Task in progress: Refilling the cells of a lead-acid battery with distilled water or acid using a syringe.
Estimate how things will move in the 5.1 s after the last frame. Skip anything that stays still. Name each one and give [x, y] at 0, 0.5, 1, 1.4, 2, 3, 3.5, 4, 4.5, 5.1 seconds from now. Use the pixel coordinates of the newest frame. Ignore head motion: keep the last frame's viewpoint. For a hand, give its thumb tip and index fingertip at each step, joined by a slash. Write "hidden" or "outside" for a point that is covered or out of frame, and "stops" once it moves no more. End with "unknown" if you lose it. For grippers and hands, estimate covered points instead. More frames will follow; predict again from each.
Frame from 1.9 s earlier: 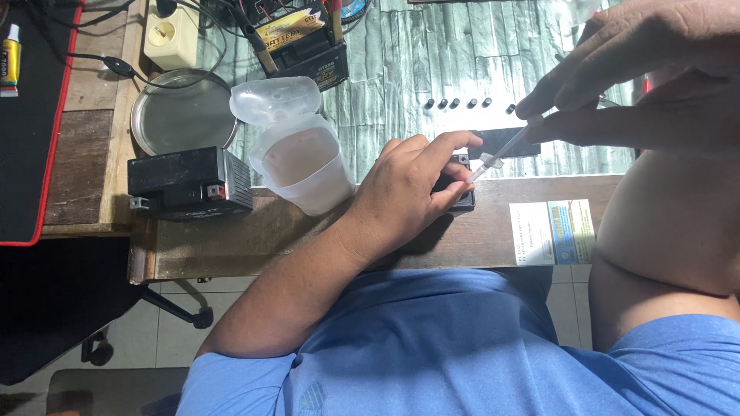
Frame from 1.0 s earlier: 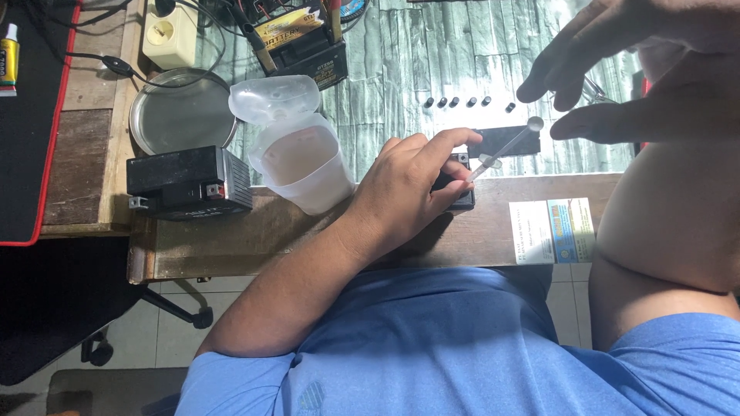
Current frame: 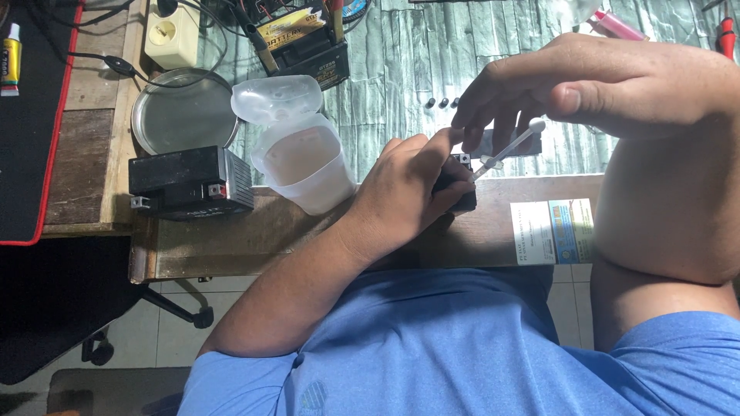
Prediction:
clear plastic syringe with white plunger: [496, 158] [497, 157] [497, 157] [500, 155] [498, 159] [498, 161] [493, 160] [492, 160] [510, 151] [554, 121]
left hand: [470, 190]/[467, 139] [466, 189]/[463, 133] [463, 188]/[477, 136] [467, 189]/[479, 136] [471, 188]/[478, 128] [432, 192]/[461, 119] [423, 188]/[458, 119] [417, 184]/[455, 119] [418, 181]/[452, 116] [416, 185]/[442, 117]
right hand: [554, 101]/[470, 114] [549, 113]/[476, 123] [584, 141]/[550, 107] [516, 187]/[530, 121] [485, 180]/[517, 135] [487, 180]/[527, 131] [510, 174]/[529, 124] [489, 184]/[523, 128] [494, 169]/[543, 114] [540, 134]/[678, 55]

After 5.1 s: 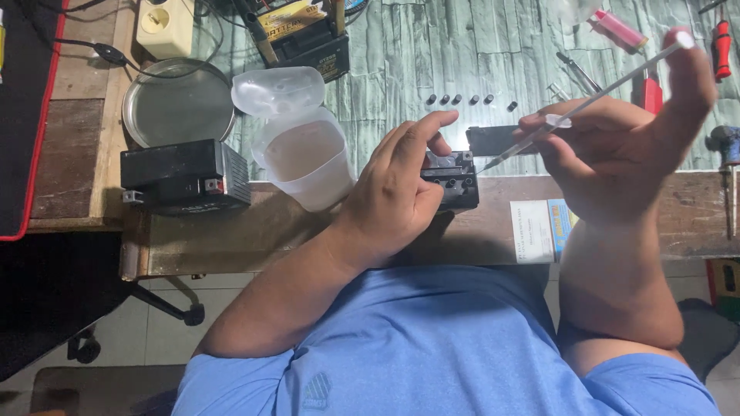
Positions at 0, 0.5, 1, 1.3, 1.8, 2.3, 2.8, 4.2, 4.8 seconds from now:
clear plastic syringe with white plunger: [560, 120] [588, 20] [340, 48] [324, 68] [322, 67] [316, 70] [313, 72] [319, 93] [325, 88]
left hand: [418, 181]/[449, 112] [352, 245]/[347, 265] [210, 191]/[168, 149] [228, 187]/[202, 148] [234, 189]/[212, 150] [236, 187]/[216, 152] [239, 184]/[220, 151] [240, 175]/[226, 149] [237, 174]/[224, 149]
right hand: [543, 133]/[689, 55] [573, 36]/[577, 8] [374, 40]/outside [333, 97]/outside [332, 86]/outside [323, 91]/outside [322, 89]/outside [328, 95]/[354, 40] [337, 76]/[356, 22]

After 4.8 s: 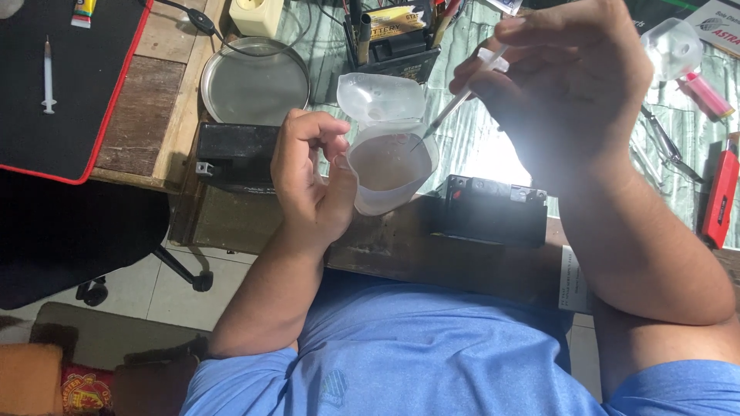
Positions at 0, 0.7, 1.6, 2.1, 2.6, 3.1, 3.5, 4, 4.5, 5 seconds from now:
clear plastic syringe with white plunger: [465, 90] [586, 63] [648, 191] [603, 193] [573, 194] [564, 198] [573, 193] [581, 190] [587, 190] [589, 188]
left hand: [347, 153]/[344, 126] [341, 161]/[336, 122] [547, 252]/[611, 196] [544, 235]/[586, 182] [553, 210]/[574, 195] [542, 212]/[572, 174] [539, 208]/[571, 169] [538, 212]/[564, 172] [538, 211]/[560, 178] [537, 210]/[559, 178]
right hand: [475, 81]/[531, 34] [625, 48]/outside [650, 186]/[720, 166] [602, 197]/[657, 179] [566, 200]/[595, 181] [567, 198]/[592, 190] [588, 196]/[646, 170] [614, 184]/[702, 157] [636, 160]/outside [641, 163]/outside

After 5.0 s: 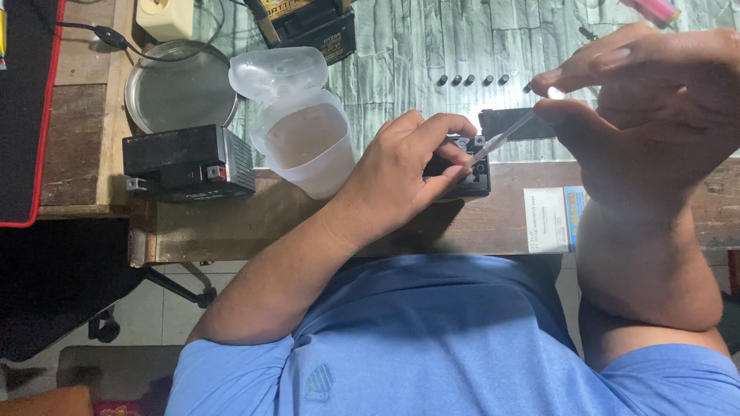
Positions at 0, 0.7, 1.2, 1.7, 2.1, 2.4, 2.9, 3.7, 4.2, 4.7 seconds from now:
clear plastic syringe with white plunger: [498, 139] [494, 140] [499, 146] [497, 148] [495, 148] [493, 151] [481, 154] [481, 148] [490, 146] [495, 144]
left hand: [463, 172]/[472, 134] [468, 189]/[470, 121] [445, 207]/[443, 144] [448, 199]/[445, 148] [455, 198]/[453, 145] [453, 201]/[456, 146] [454, 197]/[454, 143] [487, 170]/[493, 130] [478, 172]/[492, 148] [473, 173]/[479, 156]
right hand: [540, 101]/[623, 66] [495, 163]/[554, 66] [492, 169]/[552, 91] [491, 171]/[553, 93] [509, 172]/[555, 95] [488, 175]/[545, 97] [487, 165]/[511, 132] [487, 154]/[492, 141] [490, 158]/[518, 128] [517, 129]/[588, 73]

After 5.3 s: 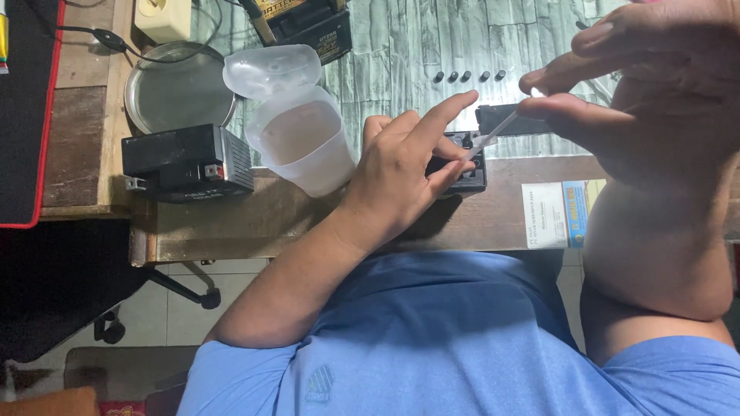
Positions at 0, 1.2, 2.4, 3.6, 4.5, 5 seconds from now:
clear plastic syringe with white plunger: [490, 135] [474, 146] [474, 142] [479, 133] stops
left hand: [472, 165]/[472, 91] [458, 175]/[467, 105] [472, 159]/[475, 146] [466, 159]/[475, 142] [466, 157]/[474, 134] [463, 156]/[474, 133]
right hand: [524, 106]/[611, 38] [481, 155]/[474, 126] [494, 147]/[484, 107] [522, 95]/[528, 69] [489, 130]/[474, 123] [488, 115]/[482, 113]

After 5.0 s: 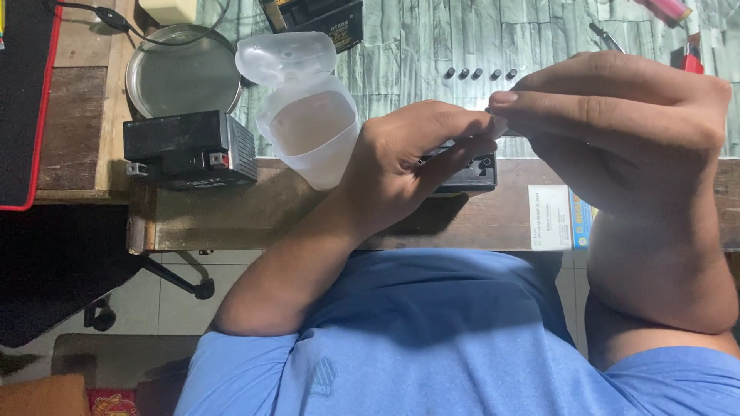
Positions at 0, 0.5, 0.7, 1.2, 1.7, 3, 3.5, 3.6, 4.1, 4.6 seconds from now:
clear plastic syringe with white plunger: [496, 126] [489, 129] [492, 128] [478, 142] [474, 150] [476, 138] [482, 132] stops
left hand: [483, 152]/[496, 128] [473, 153]/[485, 131] [475, 151]/[489, 131] [470, 155]/[483, 136] [470, 158]/[482, 131] [461, 154]/[466, 119] [453, 157]/[464, 121] [456, 157]/[464, 124] [455, 162]/[462, 109] [468, 173]/[463, 105]
right hand: [511, 111]/[505, 108] [495, 118]/[494, 111] [501, 114]/[499, 111] [497, 137]/[490, 130] [495, 150]/[485, 140] [502, 112]/[500, 66] [528, 100]/[565, 31] [533, 102]/[581, 35] [510, 104]/[575, 47] [518, 105]/[578, 73]

